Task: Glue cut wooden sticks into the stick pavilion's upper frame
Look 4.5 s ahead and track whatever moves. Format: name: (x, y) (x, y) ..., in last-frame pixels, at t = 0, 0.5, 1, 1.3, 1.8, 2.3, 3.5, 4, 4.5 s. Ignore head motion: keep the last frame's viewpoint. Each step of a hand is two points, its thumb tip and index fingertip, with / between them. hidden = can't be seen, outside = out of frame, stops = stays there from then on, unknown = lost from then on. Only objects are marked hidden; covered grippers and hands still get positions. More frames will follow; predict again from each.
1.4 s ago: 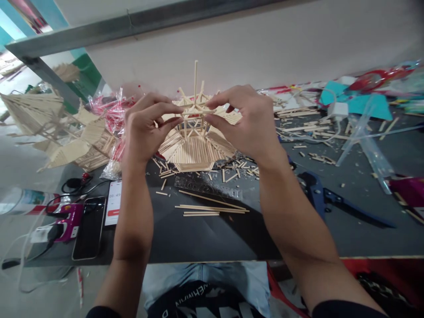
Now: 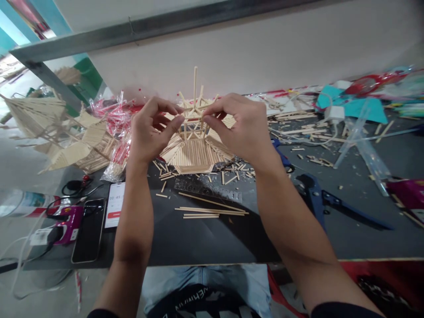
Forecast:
left hand: (186, 120)/(175, 117) (184, 120)/(178, 116) (183, 121)/(175, 119) (180, 124)/(173, 118) (189, 120)/(177, 114) (177, 123)/(180, 123) (181, 122)/(181, 125) (181, 126)/(177, 120) (179, 123)/(177, 116)

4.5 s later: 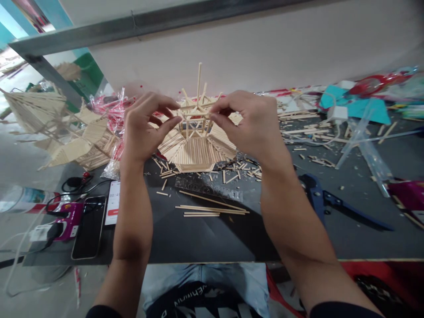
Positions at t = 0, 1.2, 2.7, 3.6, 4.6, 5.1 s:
left hand: (182, 120)/(180, 112) (179, 117)/(186, 120) (181, 119)/(182, 120) (163, 143)/(172, 143) (140, 130)/(137, 126) (171, 122)/(176, 115)
right hand: (211, 116)/(209, 119) (210, 118)/(210, 108) (217, 109)/(227, 110) (227, 99)/(223, 110) (239, 120)/(236, 116) (213, 122)/(211, 114)

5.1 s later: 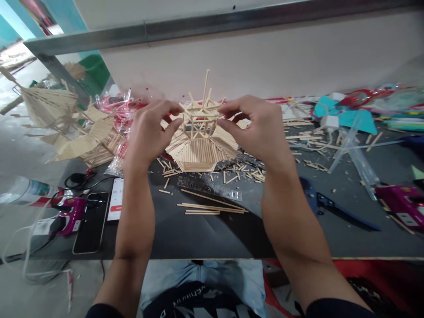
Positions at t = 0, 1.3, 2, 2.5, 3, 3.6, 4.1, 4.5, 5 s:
left hand: (179, 121)/(184, 115) (189, 120)/(195, 110) (191, 119)/(195, 115) (190, 120)/(194, 115) (191, 119)/(193, 118) (194, 123)/(193, 112) (196, 121)/(195, 111) (190, 119)/(191, 115) (189, 120)/(187, 117)

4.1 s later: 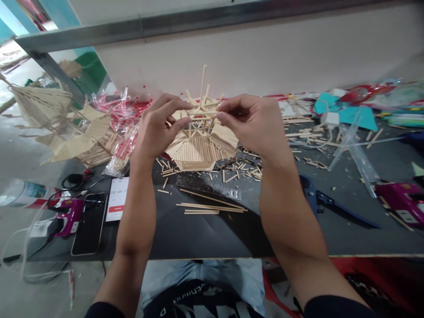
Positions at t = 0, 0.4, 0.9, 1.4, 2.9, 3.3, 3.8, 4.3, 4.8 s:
left hand: (193, 120)/(193, 110) (188, 118)/(189, 113) (187, 119)/(185, 116) (184, 119)/(186, 121) (183, 129)/(183, 132) (212, 120)/(217, 113) (211, 117)/(219, 114) (210, 118)/(219, 114) (214, 117)/(220, 114)
right hand: (217, 118)/(215, 114) (217, 118)/(216, 114) (218, 119)/(216, 116) (219, 119)/(216, 116) (223, 117)/(220, 120) (219, 117)/(219, 118) (219, 117)/(218, 117) (223, 122)/(221, 121) (223, 124)/(231, 121)

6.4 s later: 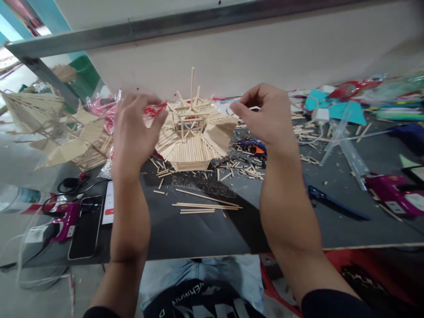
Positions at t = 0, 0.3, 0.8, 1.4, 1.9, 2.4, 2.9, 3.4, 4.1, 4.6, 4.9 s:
clear plastic ruler: (203, 185) (203, 185) (203, 185) (203, 185) (203, 185) (203, 185) (203, 185) (203, 185) (203, 185) (189, 185) (187, 183)
left hand: (167, 115)/(163, 105) (158, 134)/(152, 141) (162, 144)/(149, 124) (161, 138)/(157, 145) (159, 133)/(160, 136) (162, 138)/(164, 131) (160, 128)/(159, 126) (159, 131)/(156, 133) (145, 162)/(149, 161) (168, 170)/(169, 175) (176, 177)/(177, 179)
right hand: (230, 107)/(238, 106) (219, 114)/(224, 106) (221, 115)/(227, 108) (217, 114)/(223, 117) (225, 116)/(227, 116) (227, 112)/(226, 114) (228, 113)/(229, 113) (224, 114)/(230, 115) (257, 136)/(254, 132) (199, 190)/(200, 194) (195, 186)/(197, 189)

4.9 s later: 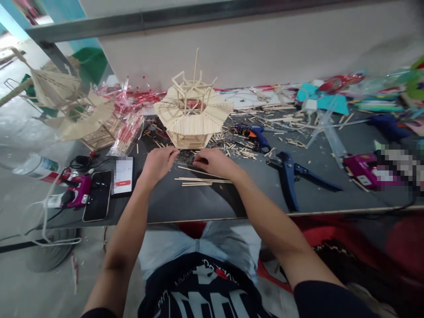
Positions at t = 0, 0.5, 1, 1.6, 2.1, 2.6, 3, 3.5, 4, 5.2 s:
clear plastic ruler: (187, 161) (185, 157) (185, 161) (204, 95) (200, 96) (200, 95) (200, 95) (205, 94) stops
left hand: (178, 153)/(179, 157) (169, 152)/(171, 155) (166, 143)/(164, 148) (182, 97)/(182, 109) (185, 104)/(184, 108) (184, 100)/(183, 106) (185, 100)/(184, 107) (181, 96)/(183, 94) (180, 97)/(185, 100) (180, 95)/(182, 96)
right hand: (194, 164)/(196, 166) (198, 168)/(197, 162) (202, 166)/(203, 167) (224, 91)/(219, 96) (218, 87)/(216, 93) (214, 89)/(213, 93) (215, 90)/(214, 93) (223, 88)/(220, 91) stops

